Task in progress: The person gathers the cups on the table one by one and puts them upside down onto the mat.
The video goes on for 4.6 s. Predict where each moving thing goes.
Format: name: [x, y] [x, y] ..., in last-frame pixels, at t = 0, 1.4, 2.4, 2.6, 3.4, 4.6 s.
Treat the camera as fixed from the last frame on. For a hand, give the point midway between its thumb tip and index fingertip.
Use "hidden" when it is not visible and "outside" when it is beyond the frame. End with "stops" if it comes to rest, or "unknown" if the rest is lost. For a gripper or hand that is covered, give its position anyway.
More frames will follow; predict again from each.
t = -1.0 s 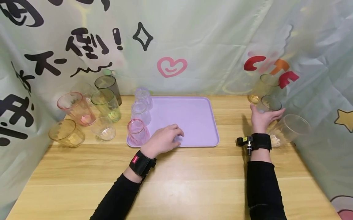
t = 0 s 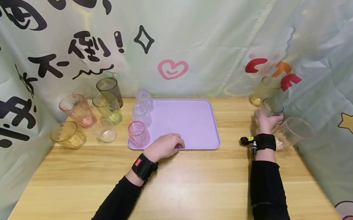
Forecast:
small blue translucent cup: [269, 109] [253, 95] [210, 96] [199, 101] [181, 115] [172, 102]
left hand: [184, 150] [182, 149] [185, 123] [182, 119] [181, 118] [174, 103]
right hand: [276, 110] [262, 94] [218, 95] [208, 99] [188, 111] [210, 105]

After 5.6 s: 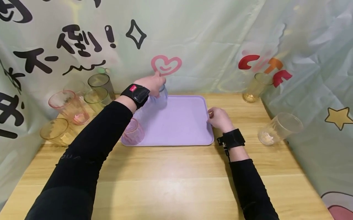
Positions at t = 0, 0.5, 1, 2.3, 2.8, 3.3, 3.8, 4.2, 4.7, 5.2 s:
left hand: [163, 91] [162, 93] [161, 95] [178, 105] [182, 130] [180, 145] stops
right hand: [212, 116] [212, 117] [211, 117] [209, 117] [218, 104] [250, 94] [284, 99] [299, 113] [299, 124] [288, 127]

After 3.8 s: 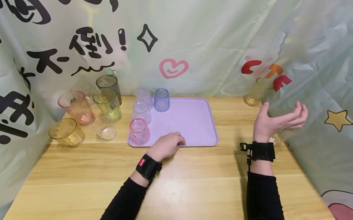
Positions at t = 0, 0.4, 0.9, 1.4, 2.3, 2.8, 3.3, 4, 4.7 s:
tall clear cup: [283, 130] [283, 130] [283, 130] [284, 131] [261, 117] [244, 108] [222, 109] [201, 117] [195, 118]
left hand: [184, 146] [184, 146] [184, 146] [184, 146] [182, 145] [185, 142] [188, 125] stops
right hand: [288, 102] [302, 114] [300, 126] [289, 128] [272, 115] [255, 109] [232, 110] [210, 114] [206, 116]

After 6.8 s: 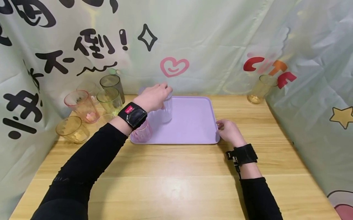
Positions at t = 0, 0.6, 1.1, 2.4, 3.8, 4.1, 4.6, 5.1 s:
left hand: [169, 101] [168, 102] [168, 101] [189, 134] [186, 143] stops
right hand: [221, 127] [221, 127] [220, 127] [240, 108] [269, 84] [270, 84] [273, 87] [270, 88]

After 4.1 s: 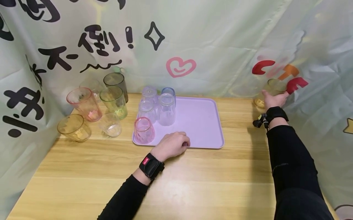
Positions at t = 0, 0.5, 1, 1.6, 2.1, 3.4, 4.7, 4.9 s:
tall amber translucent cup: [269, 94] [270, 97] [267, 97] [252, 92] [232, 96] [193, 114] [179, 110] [175, 112]
left hand: [190, 147] [190, 147] [190, 148] [189, 147] [193, 137] [189, 118] [177, 108] [175, 107]
right hand: [280, 88] [282, 92] [279, 93] [266, 91] [241, 97] [202, 111] [224, 109] [225, 115]

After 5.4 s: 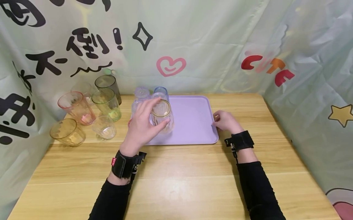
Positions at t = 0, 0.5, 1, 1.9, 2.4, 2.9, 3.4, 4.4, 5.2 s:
tall amber translucent cup: [163, 117] [162, 122] [161, 124] stops
short clear cup: [104, 127] [104, 127] [104, 127] [104, 127] [104, 127] [104, 127] [104, 127] [103, 127] [101, 121]
left hand: [167, 110] [168, 115] [167, 118] [164, 118] [155, 108] [122, 105] [105, 117] [106, 128] [104, 119]
right hand: [216, 120] [216, 120] [216, 120] [216, 120] [217, 120] [217, 120] [217, 120] [217, 120] [215, 111]

